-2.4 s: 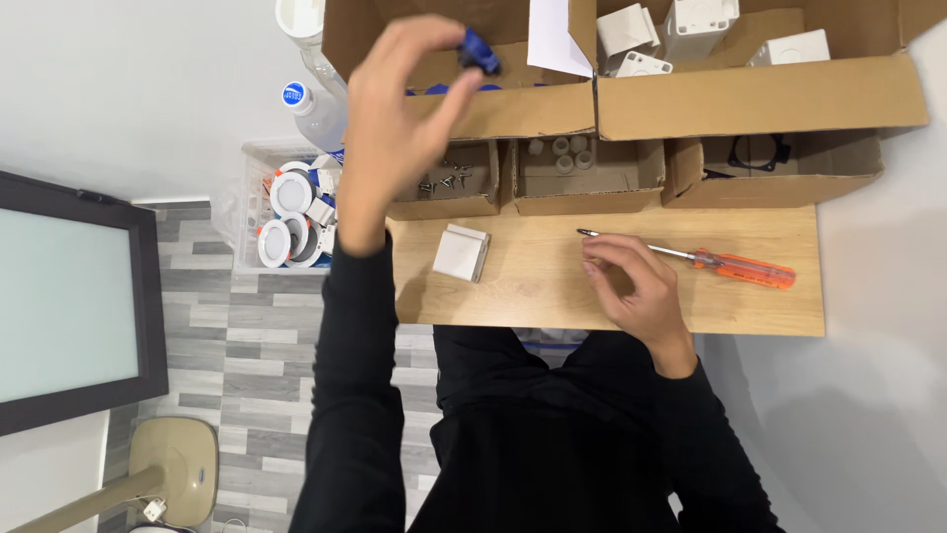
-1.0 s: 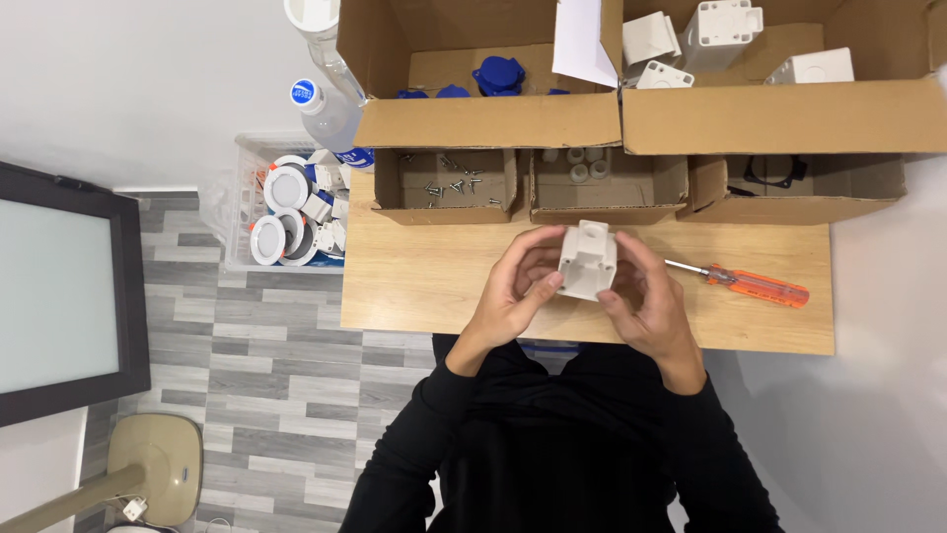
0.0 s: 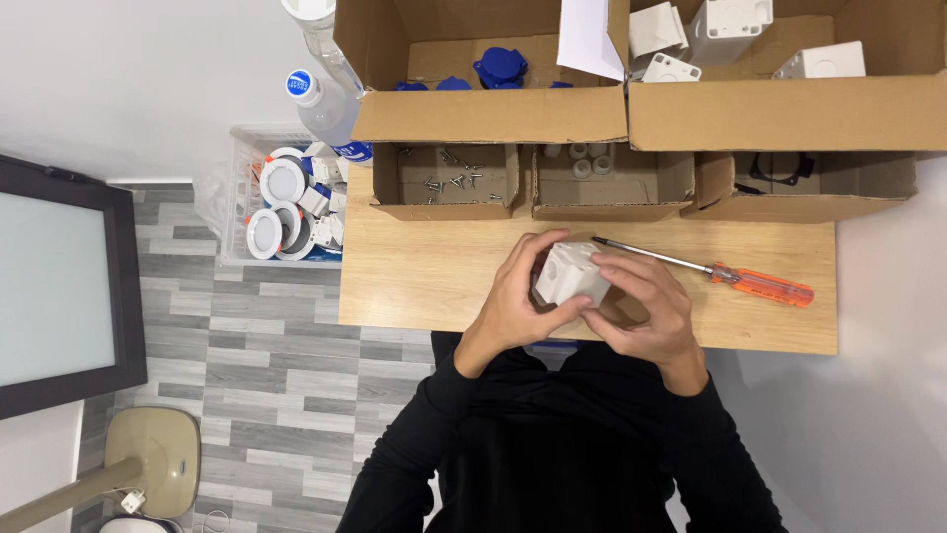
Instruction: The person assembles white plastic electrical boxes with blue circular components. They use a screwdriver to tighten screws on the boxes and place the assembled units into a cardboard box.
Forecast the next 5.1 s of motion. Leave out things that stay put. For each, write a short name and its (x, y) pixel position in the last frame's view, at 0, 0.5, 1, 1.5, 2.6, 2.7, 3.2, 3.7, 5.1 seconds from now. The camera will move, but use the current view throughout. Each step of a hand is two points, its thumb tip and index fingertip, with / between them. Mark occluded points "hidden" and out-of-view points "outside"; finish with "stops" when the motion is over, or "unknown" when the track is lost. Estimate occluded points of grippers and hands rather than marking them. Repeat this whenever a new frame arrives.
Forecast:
left hand: (594, 303)/(567, 225) (579, 299)/(547, 224) (585, 310)/(573, 255) (595, 330)/(584, 253) (586, 299)/(568, 250) (589, 302)/(575, 256) (584, 295)/(577, 238) (587, 303)/(574, 239) (581, 309)/(571, 239)
right hand: (576, 301)/(597, 268) (573, 309)/(603, 242) (591, 321)/(604, 238) (583, 311)/(607, 248) (601, 307)/(609, 234) (595, 305)/(600, 236) (585, 296)/(608, 241) (572, 296)/(607, 250) (588, 303)/(618, 248)

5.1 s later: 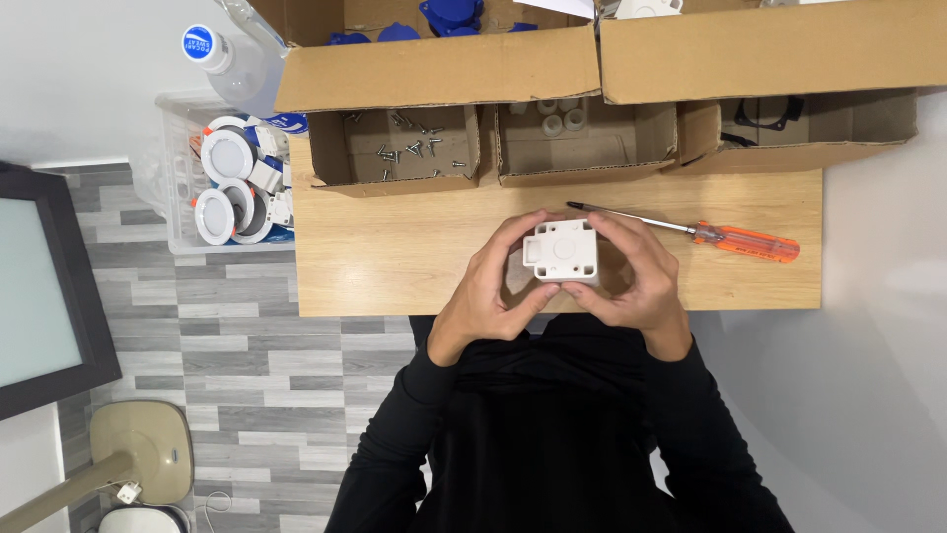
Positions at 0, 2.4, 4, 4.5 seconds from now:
left hand: (558, 288)/(543, 211) (562, 282)/(539, 216) (554, 292)/(556, 251) (552, 290)/(552, 255)

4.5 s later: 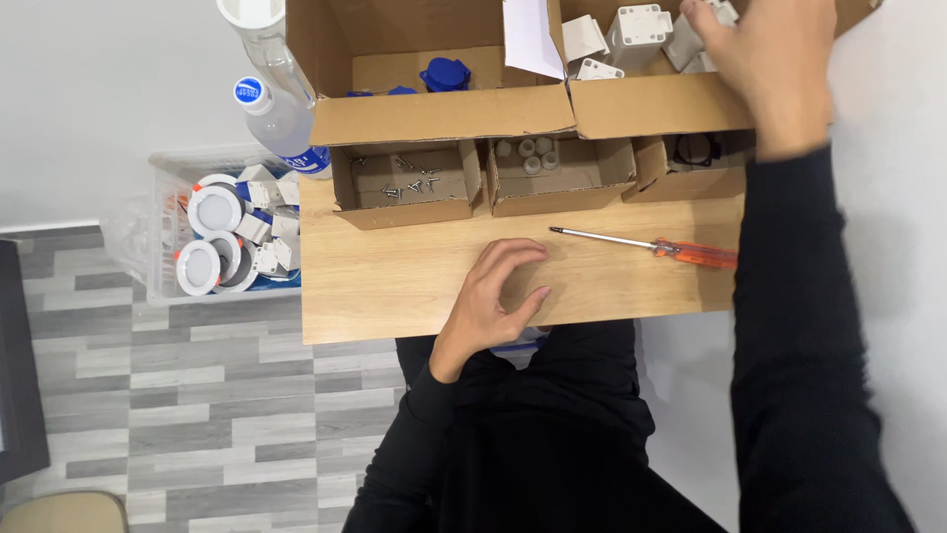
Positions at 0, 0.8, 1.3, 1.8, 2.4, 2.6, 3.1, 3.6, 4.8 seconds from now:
white electrical box with blue cover: hidden hidden (285, 252) (284, 250) (246, 283) (356, 301) (507, 285) (515, 271) (515, 269)
left hand: (549, 289)/(547, 259) (268, 295)/(276, 289) (310, 256)/(272, 243) (305, 261)/(269, 242) (295, 298)/(223, 262) (391, 325)/(347, 268) (512, 312)/(519, 255) (509, 279)/(521, 257) (522, 285)/(517, 268)

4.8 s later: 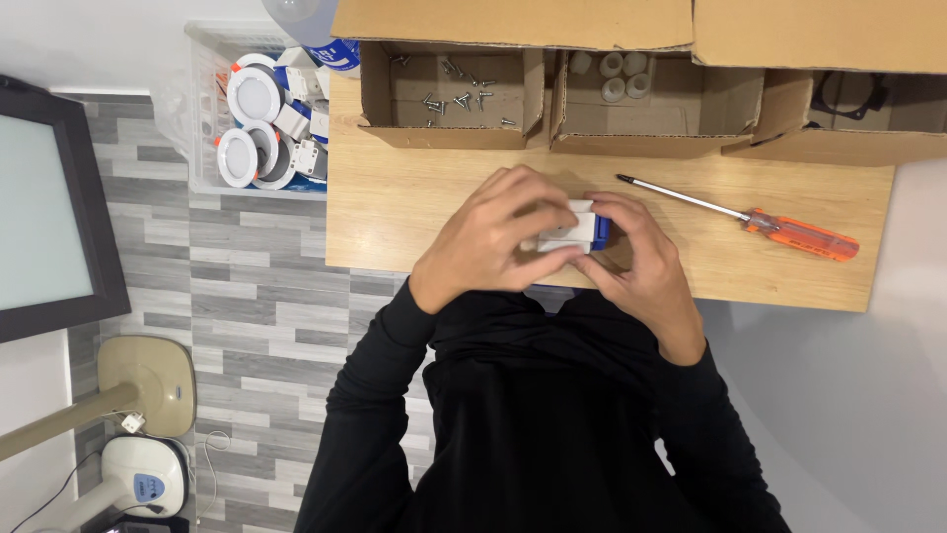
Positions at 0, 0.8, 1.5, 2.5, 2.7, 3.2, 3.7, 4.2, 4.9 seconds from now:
orange-handled screwdriver: (746, 219) (746, 219) (746, 219) (746, 219) (746, 219) (750, 226) (742, 281) (729, 280) (720, 293)
left hand: (579, 249)/(577, 227) (562, 238)/(585, 239) (576, 228)/(571, 211) (591, 230)/(598, 217) (607, 269)/(597, 227) (608, 269)/(591, 216) (601, 258)/(587, 208) (598, 256)/(585, 207) (594, 263)/(589, 217)
right hand: (563, 251)/(593, 204) (562, 254)/(591, 204) (563, 256)/(590, 206) (585, 269)/(619, 207) (704, 247)/(743, 217) (770, 254)/(809, 243) (818, 298)/(816, 284) (802, 296)/(802, 282) (779, 307)/(774, 284)

